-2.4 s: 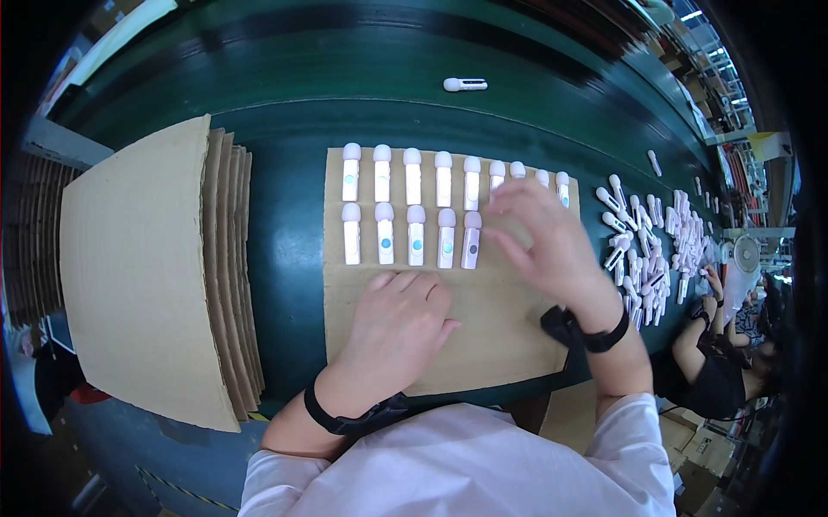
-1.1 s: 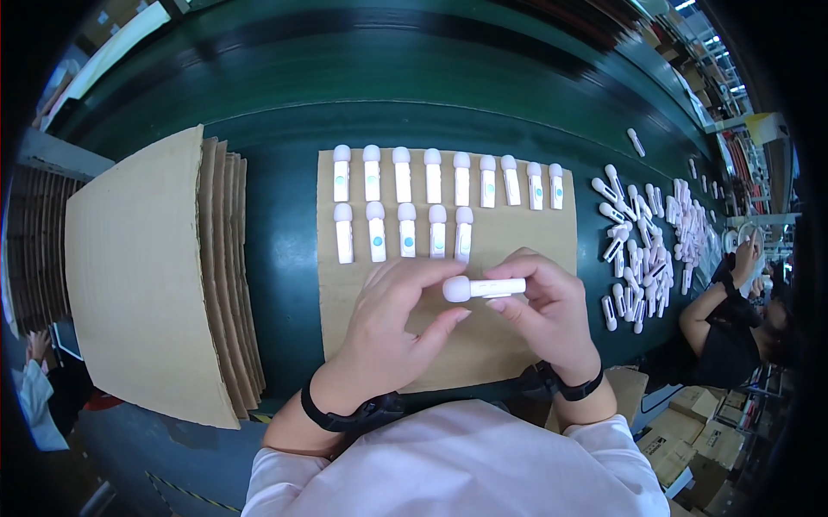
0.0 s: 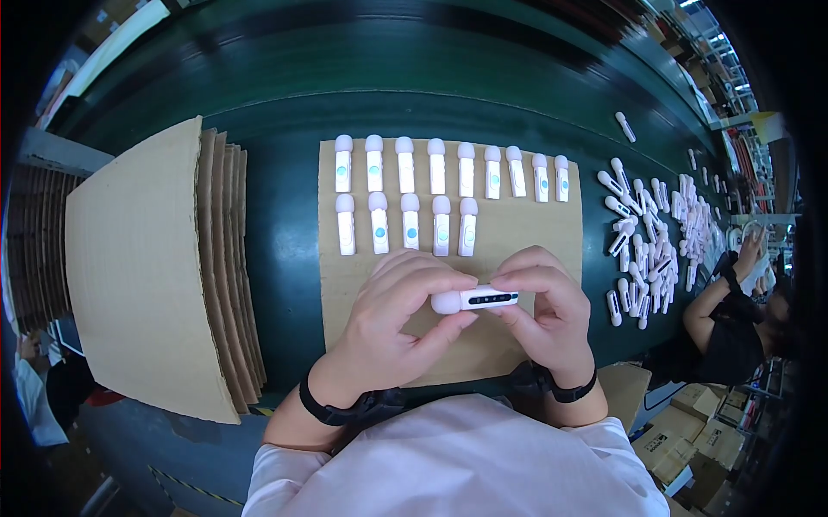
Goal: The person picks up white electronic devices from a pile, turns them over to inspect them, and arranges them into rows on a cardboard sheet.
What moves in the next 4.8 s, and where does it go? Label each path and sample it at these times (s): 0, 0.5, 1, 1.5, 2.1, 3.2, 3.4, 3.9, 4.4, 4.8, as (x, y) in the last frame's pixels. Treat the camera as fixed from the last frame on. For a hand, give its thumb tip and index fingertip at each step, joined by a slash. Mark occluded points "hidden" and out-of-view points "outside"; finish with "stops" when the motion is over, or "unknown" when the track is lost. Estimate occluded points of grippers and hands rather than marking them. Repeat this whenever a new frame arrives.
white mini microphone: (475, 300) (477, 300) (468, 294) (504, 236) (498, 227) stops
white mini microphone: (625, 127) (625, 127) (625, 127) (625, 127) (625, 127) (546, 190) (511, 280) (491, 297) (483, 296) (481, 298)
left hand: (460, 312)/(469, 283) (457, 303)/(467, 279) (466, 304)/(464, 284) (463, 308)/(455, 286) (458, 317)/(456, 295) (465, 306)/(462, 280) (468, 306)/(468, 270) (467, 315)/(471, 287) stops
right hand: (489, 306)/(495, 283) (479, 311)/(489, 291) (474, 308)/(478, 280) (519, 258)/(519, 239) (506, 260)/(508, 249) (550, 204)/(542, 186) (505, 306)/(500, 275) (490, 313)/(491, 286) (489, 311)/(497, 283) (492, 316)/(496, 292)

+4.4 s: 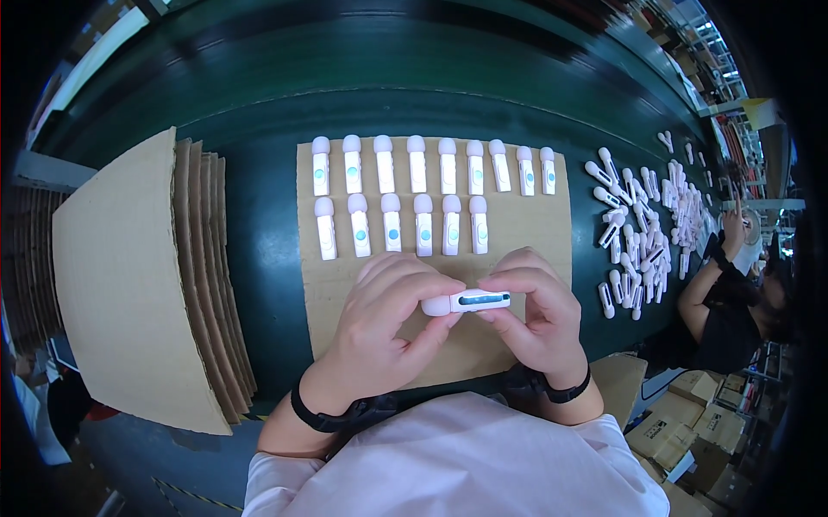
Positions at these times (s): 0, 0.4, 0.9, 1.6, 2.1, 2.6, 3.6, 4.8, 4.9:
white mini microphone: (466, 302) (464, 303) (466, 308) (506, 238) (504, 218) stops
white mini microphone: (607, 196) (607, 196) (607, 196) (607, 196) (607, 196) (606, 197) (478, 315) (471, 319) (471, 321)
left hand: (448, 312)/(457, 288) (446, 313)/(453, 286) (446, 314)/(457, 291) (442, 324)/(442, 301) (439, 325)/(434, 300) (440, 324)/(434, 300) (458, 331)/(459, 295) (452, 320)/(458, 295) (452, 321)/(459, 296)
right hand: (477, 312)/(483, 283) (479, 317)/(483, 293) (468, 321)/(470, 299) (515, 267)/(514, 256) (530, 241)/(534, 225) (606, 206)/(611, 192) (473, 328)/(475, 298) (477, 331)/(477, 305) (475, 333)/(475, 307)

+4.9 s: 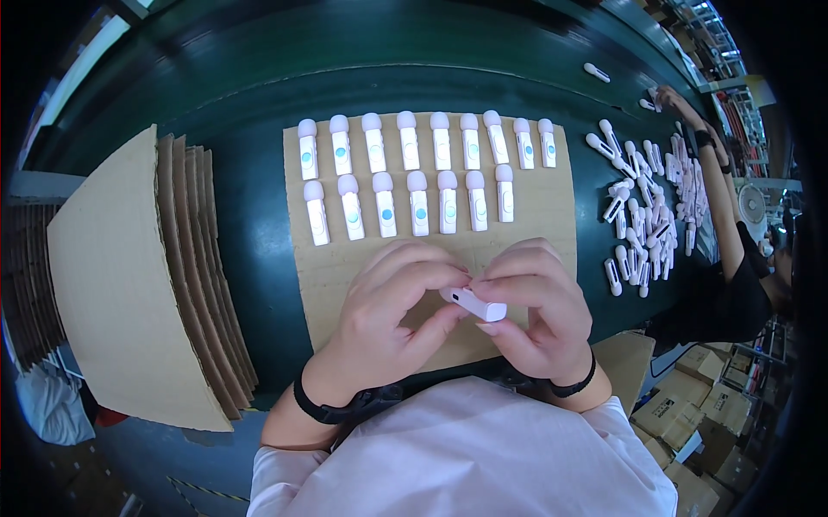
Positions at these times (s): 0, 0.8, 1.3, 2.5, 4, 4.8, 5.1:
white mini microphone: (474, 304) (539, 207) (530, 196) stops
white mini microphone: (596, 72) (596, 72) (596, 72) (543, 99) (490, 298) (483, 301) (484, 301)
left hand: (455, 303)/(460, 277) (449, 308)/(447, 284) (449, 310)/(448, 284) (454, 308)/(450, 282) (466, 325)/(462, 290) (456, 317)/(459, 287) (452, 313)/(466, 287)
right hand: (479, 315)/(477, 288) (548, 236)/(549, 218) (534, 230)/(538, 214) (550, 118)/(539, 100) (471, 323)/(486, 289) unknown

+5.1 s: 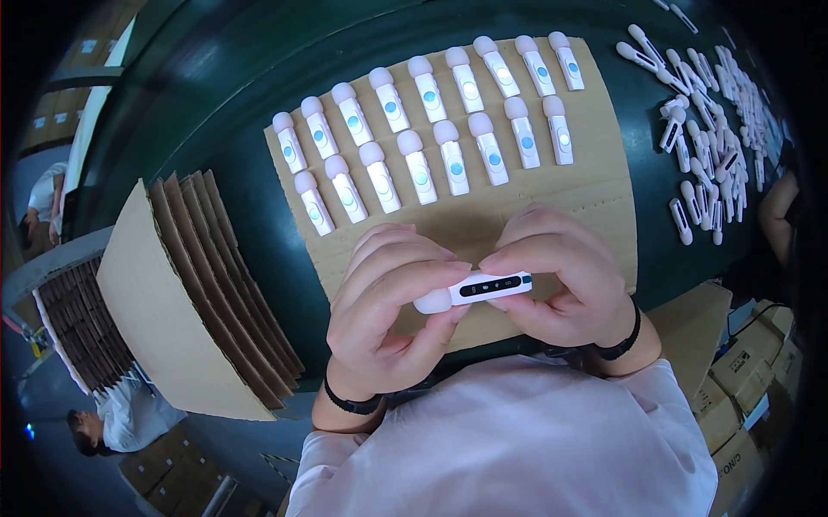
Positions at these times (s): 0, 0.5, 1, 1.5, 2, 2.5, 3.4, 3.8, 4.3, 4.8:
white mini microphone: (474, 291) (472, 292) (480, 283) (518, 250) (588, 156) (586, 125) stops
white mini microphone: outside outside outside outside outside outside outside (296, 177) (478, 258) (475, 271)
left hand: (462, 293)/(462, 268) (461, 294)/(460, 269) (469, 286)/(462, 256) (472, 273)/(463, 244) (477, 284)/(476, 257) (481, 284)/(480, 257) (498, 283)/(486, 261) (498, 283)/(487, 258) (477, 276)/(452, 226) (460, 284)/(444, 251)
right hand: (488, 295)/(486, 263) (487, 297)/(485, 264) (485, 297)/(483, 269) (527, 257)/(529, 236) (602, 192)/(603, 179) (602, 162)/(601, 139) outside (427, 142)/(404, 122) (498, 255)/(493, 224) (482, 280)/(476, 245)

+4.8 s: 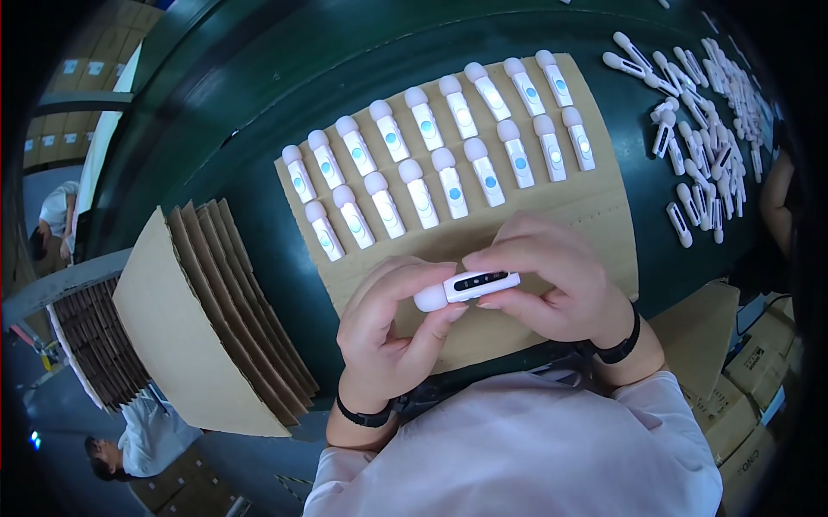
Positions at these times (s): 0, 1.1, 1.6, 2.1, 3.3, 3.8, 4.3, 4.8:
white mini microphone: (467, 288) (475, 301) (469, 296) (404, 310) (355, 285) (350, 274) (349, 291) (349, 291)
left hand: (461, 303)/(444, 271) (467, 297)/(464, 274) (468, 298)/(465, 273) (393, 329)/(391, 305) (375, 320)/(368, 289) (370, 314)/(360, 281) (266, 194)/(236, 155) (244, 73)/(240, 68)
right hand: (481, 297)/(472, 265) (476, 317)/(464, 288) (494, 277)/(465, 273) (494, 253)/(478, 250) (468, 264)/(461, 267) (469, 263)/(461, 263) (463, 284)/(461, 276) (325, 22)/(339, 17)

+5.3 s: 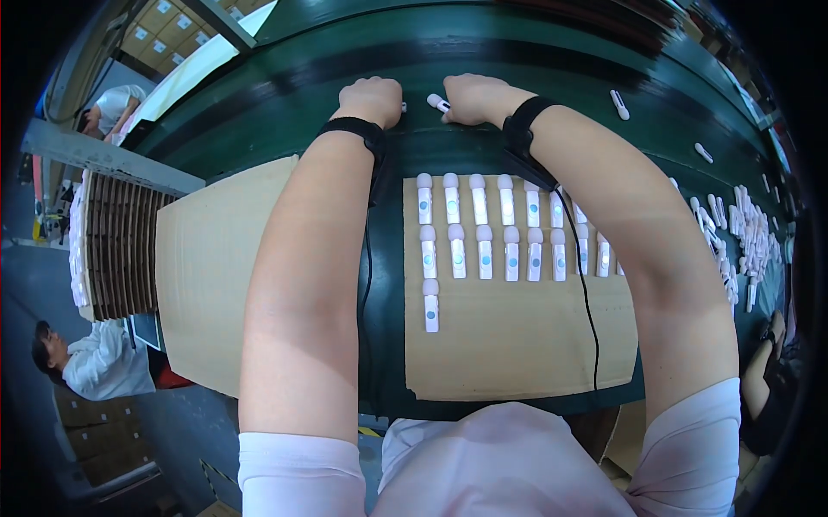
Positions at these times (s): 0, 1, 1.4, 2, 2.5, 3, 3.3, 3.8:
white mini microphone: (402, 106) (467, 397) (464, 405) (453, 396) (463, 392) (461, 394) (462, 393) (471, 384)
white mini microphone: (441, 105) (568, 418) (545, 418) (541, 400) (538, 395) (538, 395) (539, 395) (551, 393)
left hand: (387, 110)/(386, 101) (473, 406)/(470, 384) (470, 420)/(466, 404) (462, 412)/(454, 391) (466, 406)/(467, 389) (466, 407)/(466, 388) (469, 407)/(467, 388) (477, 394)/(483, 374)
right hand: (449, 113)/(460, 105) (556, 407)/(557, 390) (538, 414)/(541, 401) (533, 406)/(539, 388) (527, 404)/(536, 388) (528, 401)/(536, 387) (528, 401)/(537, 386) (546, 400)/(556, 372)

